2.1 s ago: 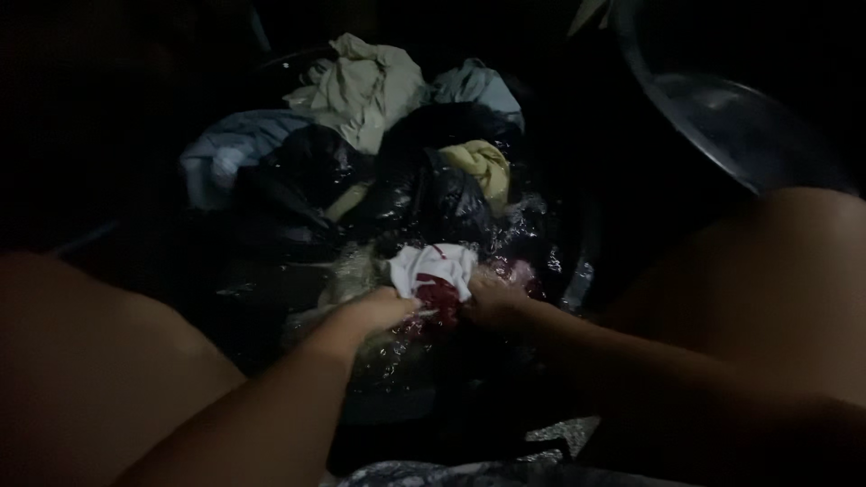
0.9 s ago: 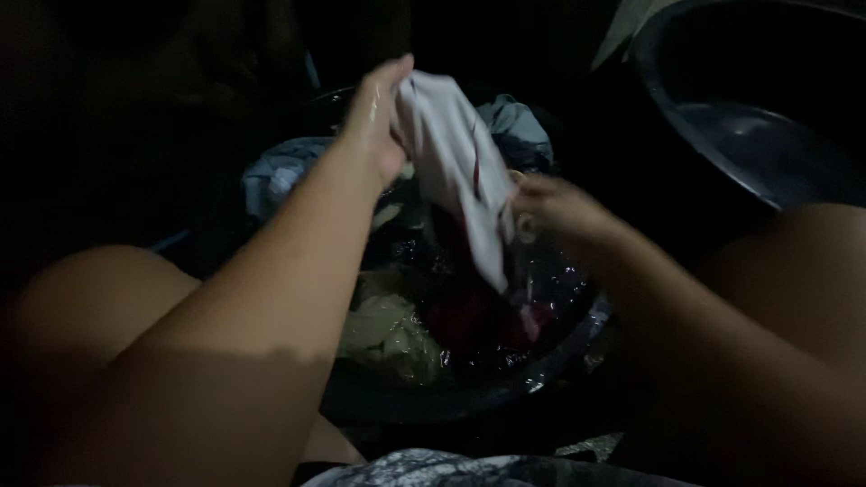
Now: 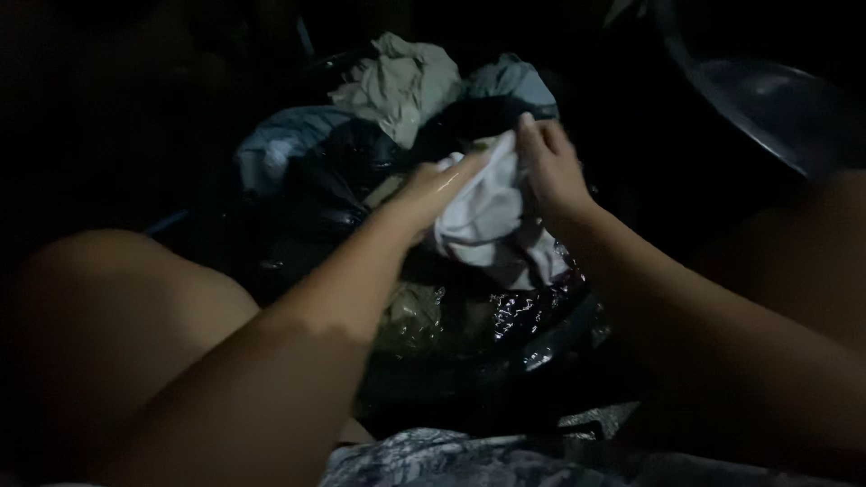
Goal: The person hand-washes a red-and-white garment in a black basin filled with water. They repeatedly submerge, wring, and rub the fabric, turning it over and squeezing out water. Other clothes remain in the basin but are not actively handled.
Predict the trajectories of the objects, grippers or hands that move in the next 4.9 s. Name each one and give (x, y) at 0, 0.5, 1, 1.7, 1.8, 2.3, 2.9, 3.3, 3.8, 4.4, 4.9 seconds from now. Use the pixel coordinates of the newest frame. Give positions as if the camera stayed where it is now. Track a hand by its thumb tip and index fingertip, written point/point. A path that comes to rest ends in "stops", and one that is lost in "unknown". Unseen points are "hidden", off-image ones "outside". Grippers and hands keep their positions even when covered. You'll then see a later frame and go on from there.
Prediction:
red-and-white garment: (490, 216) (457, 269) (457, 279) (452, 189) (462, 239) (452, 252) (461, 303) (448, 240) (457, 166) (462, 248) (456, 296)
left hand: (475, 171)/(470, 187) (459, 320)/(443, 315) (468, 229)/(465, 248) (395, 133)/(436, 127) (424, 136)/(473, 138) (407, 191)/(423, 196) (456, 301)/(438, 307) (427, 142)/(436, 155) (391, 97)/(422, 105) (413, 196)/(415, 191) (442, 334)/(430, 299)
right hand: (515, 143)/(523, 142) (468, 329)/(460, 278) (456, 296)/(465, 274) (432, 87)/(425, 90) (408, 106)/(412, 125) (486, 225)/(505, 183) (491, 308)/(489, 297) (484, 249)/(481, 255) (451, 69)/(448, 36) (529, 202)/(522, 188) (481, 315)/(475, 271)

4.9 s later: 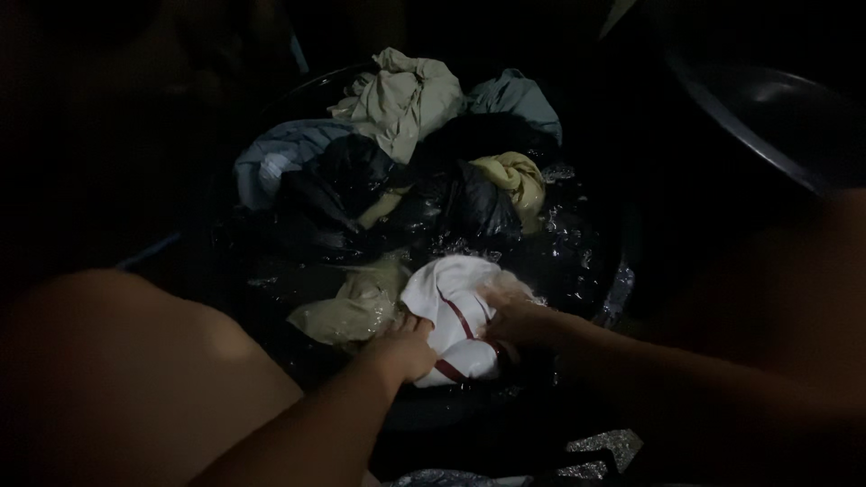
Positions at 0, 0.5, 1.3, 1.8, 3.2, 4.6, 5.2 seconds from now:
red-and-white garment: (453, 314) (457, 275) (476, 230) (468, 260) (496, 161) (448, 279) (460, 183)
left hand: (435, 353)/(427, 315) (471, 211)/(471, 216) (473, 162)/(506, 172) (455, 275)/(442, 260) (422, 131)/(450, 132) (419, 212)/(417, 221) (406, 139)/(442, 140)
right hand: (479, 335)/(477, 288) (472, 271)/(486, 244) (492, 127)/(499, 134) (478, 276)/(490, 236) (517, 95)/(497, 50) (466, 305)/(470, 276) (450, 80)/(441, 77)

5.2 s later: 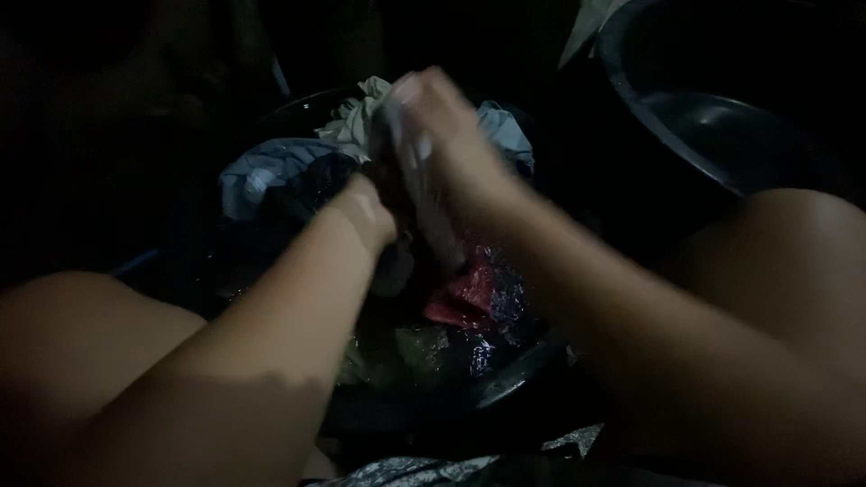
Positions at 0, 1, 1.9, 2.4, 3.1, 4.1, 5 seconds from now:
red-and-white garment: (430, 203) (441, 238) (435, 319) (435, 215) (460, 255) (439, 294) (432, 187)
left hand: (386, 163)/(419, 166) (418, 183)/(418, 194) (437, 300)/(429, 309) (348, 113)/(367, 117) (449, 204)/(468, 211) (432, 344)/(421, 343) (353, 130)/(385, 126)
right hand: (409, 105)/(405, 104) (477, 175)/(494, 164) (456, 320)/(464, 299) (478, 195)/(479, 185) (467, 164)/(460, 187) (466, 342)/(456, 331) (493, 89)/(468, 97)

